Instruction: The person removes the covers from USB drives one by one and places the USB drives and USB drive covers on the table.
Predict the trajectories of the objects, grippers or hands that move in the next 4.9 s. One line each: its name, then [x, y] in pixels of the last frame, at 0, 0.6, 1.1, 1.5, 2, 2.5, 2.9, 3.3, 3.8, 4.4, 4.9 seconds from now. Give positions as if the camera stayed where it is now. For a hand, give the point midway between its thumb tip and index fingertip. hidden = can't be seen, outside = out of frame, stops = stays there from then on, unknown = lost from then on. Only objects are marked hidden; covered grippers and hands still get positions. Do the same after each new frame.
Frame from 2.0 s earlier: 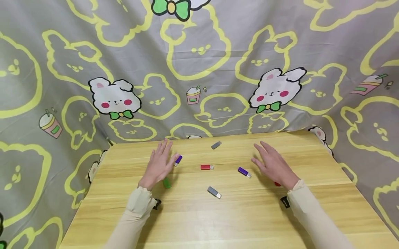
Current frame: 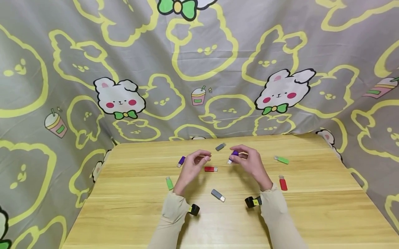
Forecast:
purple USB drive: [234, 156] [225, 156] [219, 158] [218, 158] [218, 159] [224, 157] [231, 157] [236, 153] stops
clear USB cover: [229, 162] [218, 157] [215, 158] [214, 158] [214, 158] [202, 155] stops
right hand: [231, 155] [224, 155] [219, 157] [218, 160] [217, 160] [225, 158] [231, 154] [236, 150] [235, 150] [236, 150] [236, 147]

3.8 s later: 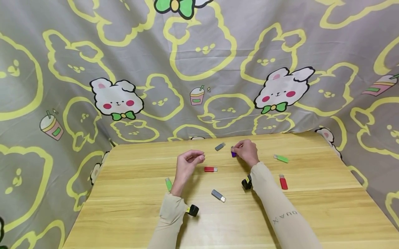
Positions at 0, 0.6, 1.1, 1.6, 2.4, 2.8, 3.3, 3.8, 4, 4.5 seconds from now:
clear USB cover: [203, 156] [202, 156] [202, 157] [207, 159] [222, 150] [227, 154] stops
left hand: [204, 156] [203, 156] [203, 157] [208, 159] [224, 151] [230, 153] [230, 153] [228, 150] [222, 148] [202, 151]
right hand: [234, 150] [235, 150] [236, 147] [243, 147] [248, 150] [258, 151] [259, 152] [258, 152] [256, 152] [251, 152]

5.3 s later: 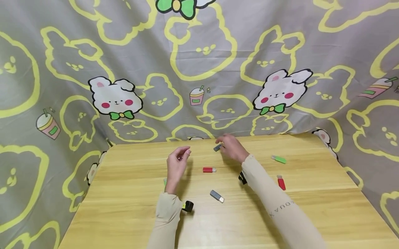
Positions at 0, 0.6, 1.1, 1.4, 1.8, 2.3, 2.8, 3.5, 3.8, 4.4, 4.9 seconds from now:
gray USB drive: [218, 147] [215, 147] [215, 144] [216, 144] [221, 147] [220, 154] [213, 158] [213, 160] stops
clear USB cover: hidden hidden hidden hidden [220, 154] [216, 157] [208, 159] stops
left hand: [190, 150] [189, 150] [188, 149] [190, 150] [195, 151] [206, 154] [209, 157] [211, 159] [211, 160] [210, 159] [208, 159]
right hand: [219, 146] [217, 149] [216, 145] [215, 145] [219, 146] [222, 152] [216, 157] [213, 161] stops

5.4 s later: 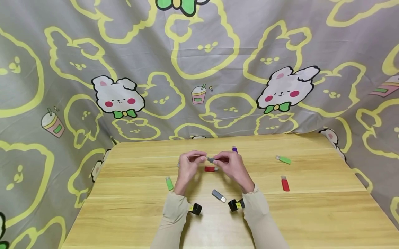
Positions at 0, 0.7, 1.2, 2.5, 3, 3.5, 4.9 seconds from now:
gray USB drive: [211, 160] [228, 155] [247, 147] [251, 149] stops
clear USB cover: [204, 158] [195, 154] [195, 154] [199, 156] [214, 151] [234, 148] [246, 152]
left hand: [204, 156] [196, 154] [196, 154] [199, 156] [215, 151] [236, 148] [247, 151]
right hand: [215, 161] [230, 156] [248, 146] [254, 145] [259, 146] [265, 149] [286, 152]

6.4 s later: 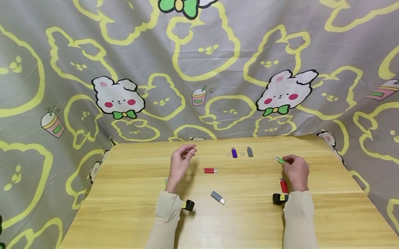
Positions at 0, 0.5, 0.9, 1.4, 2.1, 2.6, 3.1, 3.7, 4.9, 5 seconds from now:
green USB drive: [281, 160] [280, 161] [275, 159] [256, 152] [220, 158] [217, 160] [219, 160] [218, 161] [230, 154] [227, 152]
clear USB cover: [277, 158] [276, 158] [274, 155] [252, 150] [216, 156] [213, 158] [215, 160] [214, 160] [202, 156] [202, 156]
left hand: [195, 149] [197, 150] [198, 150] [202, 151] [212, 156] [215, 158] [216, 159] [216, 159] [203, 155] [203, 155]
right hand: [286, 161] [283, 163] [278, 160] [257, 153] [222, 160] [218, 160] [219, 162] [219, 163] [231, 152] [228, 150]

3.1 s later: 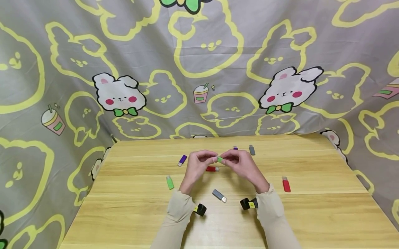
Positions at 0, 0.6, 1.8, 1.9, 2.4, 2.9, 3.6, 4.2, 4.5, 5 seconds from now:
green USB drive: [221, 159] [220, 159] [232, 153] [229, 151] [222, 151] stops
clear USB cover: [216, 158] [216, 159] [203, 155] [204, 154] [201, 154] [202, 153] [205, 156] [207, 152] [211, 150] [214, 152]
left hand: [218, 157] [218, 158] [205, 154] [205, 154] [202, 154] [203, 153] [206, 156] [207, 152] [211, 150] [216, 151]
right hand: [221, 161] [221, 161] [233, 150] [230, 149] [222, 148] [223, 150] [223, 149] [234, 156] [234, 156] [240, 156]

